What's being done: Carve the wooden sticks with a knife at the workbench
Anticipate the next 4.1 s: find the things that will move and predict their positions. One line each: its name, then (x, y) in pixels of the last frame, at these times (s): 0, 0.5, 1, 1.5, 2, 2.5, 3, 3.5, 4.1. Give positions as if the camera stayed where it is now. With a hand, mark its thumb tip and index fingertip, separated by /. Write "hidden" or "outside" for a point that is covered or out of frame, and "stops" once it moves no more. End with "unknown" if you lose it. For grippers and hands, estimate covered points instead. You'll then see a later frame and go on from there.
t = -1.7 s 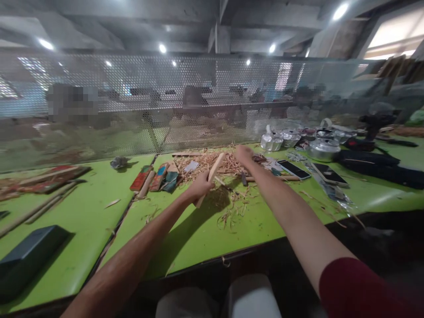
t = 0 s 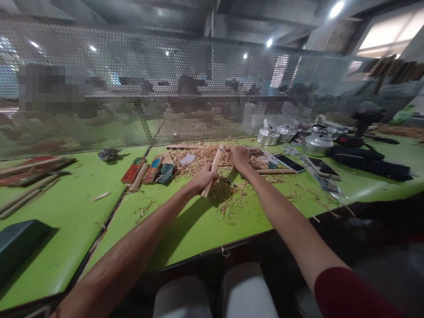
flat wooden stick with painted face: (213, 170) (208, 168) (193, 156) (188, 152) (208, 164) (210, 152) (197, 155) (197, 156) (208, 160)
small carving knife: (227, 148) (236, 148) (230, 146) (204, 159) (215, 145) (218, 145) (214, 152) (209, 154) (216, 165)
left hand: (218, 180)/(218, 173) (214, 174)/(210, 170) (201, 157)/(196, 159) (194, 150)/(188, 152) (210, 166)/(209, 155) (217, 170)/(214, 164) (206, 167)/(200, 166) (204, 167)/(199, 166) (212, 174)/(212, 171)
right hand: (235, 152)/(235, 153) (234, 152)/(234, 155) (227, 149)/(228, 152) (202, 165)/(196, 165) (209, 152)/(205, 150) (212, 150)/(208, 147) (214, 157)/(211, 150) (210, 159)/(206, 158) (221, 163)/(223, 163)

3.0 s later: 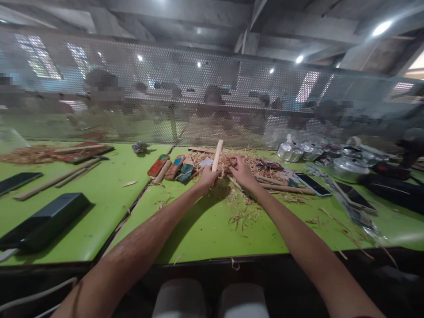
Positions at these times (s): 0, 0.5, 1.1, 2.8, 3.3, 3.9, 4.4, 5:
flat wooden stick with painted face: (216, 161) (215, 163) (226, 168) (226, 169) (233, 165) (227, 166) (225, 165) (224, 164)
small carving knife: (233, 161) (227, 162) (232, 174) (233, 160) (232, 162) (232, 165) (264, 160) (227, 170)
left hand: (222, 174)/(217, 172) (221, 174)/(216, 173) (228, 182)/(228, 179) (233, 178)/(227, 175) (234, 183)/(230, 177) (234, 182)/(227, 177) unknown
right hand: (231, 166)/(229, 158) (228, 167)/(223, 165) (237, 173)/(239, 173) (242, 162)/(241, 162) (261, 157)/(263, 158) (243, 166)/(242, 166) (267, 160)/(269, 161) (236, 169)/(235, 170)

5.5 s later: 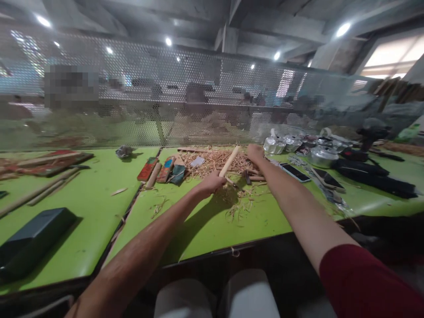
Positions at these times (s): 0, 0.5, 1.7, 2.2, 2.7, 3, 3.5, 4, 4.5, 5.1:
flat wooden stick with painted face: (227, 165) (217, 164) (222, 161) (224, 162) (223, 163) (223, 163) (232, 165) (221, 161) (222, 160) (217, 158)
small carving knife: (220, 169) (220, 172) (224, 169) (225, 169) (249, 154) (225, 172) (235, 162) (244, 153) (240, 160) (239, 160)
left hand: (227, 181)/(226, 175) (219, 178)/(218, 177) (225, 180)/(218, 177) (229, 180)/(220, 176) (230, 182)/(224, 177) (229, 181)/(221, 177) (232, 184)/(230, 177) (225, 174)/(218, 177) (219, 176)/(217, 172) (215, 172)/(214, 171)
right hand: (251, 151)/(253, 151) (228, 171)/(229, 171) (230, 169)/(230, 171) (233, 165)/(232, 167) (250, 156)/(250, 160) (233, 172)/(232, 173) (248, 148)/(248, 149) (238, 160)/(242, 164) (233, 164)/(239, 169) (235, 164)/(239, 169)

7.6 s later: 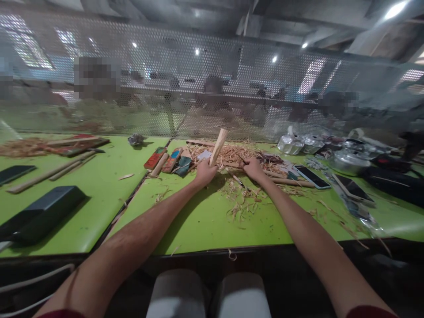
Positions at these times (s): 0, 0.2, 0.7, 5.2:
flat wooden stick with painted face: (217, 149) (219, 149) (217, 149) (229, 155)
left hand: (216, 166)/(216, 166) (217, 167)/(216, 167) (217, 167)/(215, 167) (223, 171)/(227, 170)

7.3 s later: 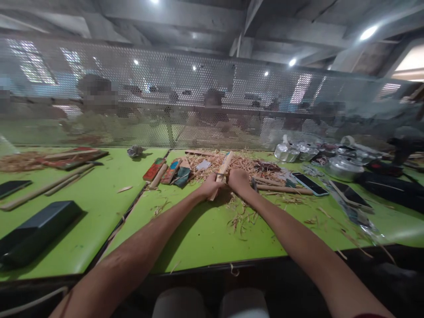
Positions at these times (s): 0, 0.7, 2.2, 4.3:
flat wooden stick with painted face: (221, 174) (221, 173) (229, 180) (232, 177)
small carving knife: (223, 175) (224, 175) (247, 160) (241, 165)
left hand: (225, 186)/(224, 181) (225, 184)/(224, 180) (233, 193)/(231, 187) (233, 188)/(231, 185)
right hand: (230, 176)/(231, 175) (233, 175)/(233, 175) (252, 169)/(254, 170) (248, 167)/(248, 167)

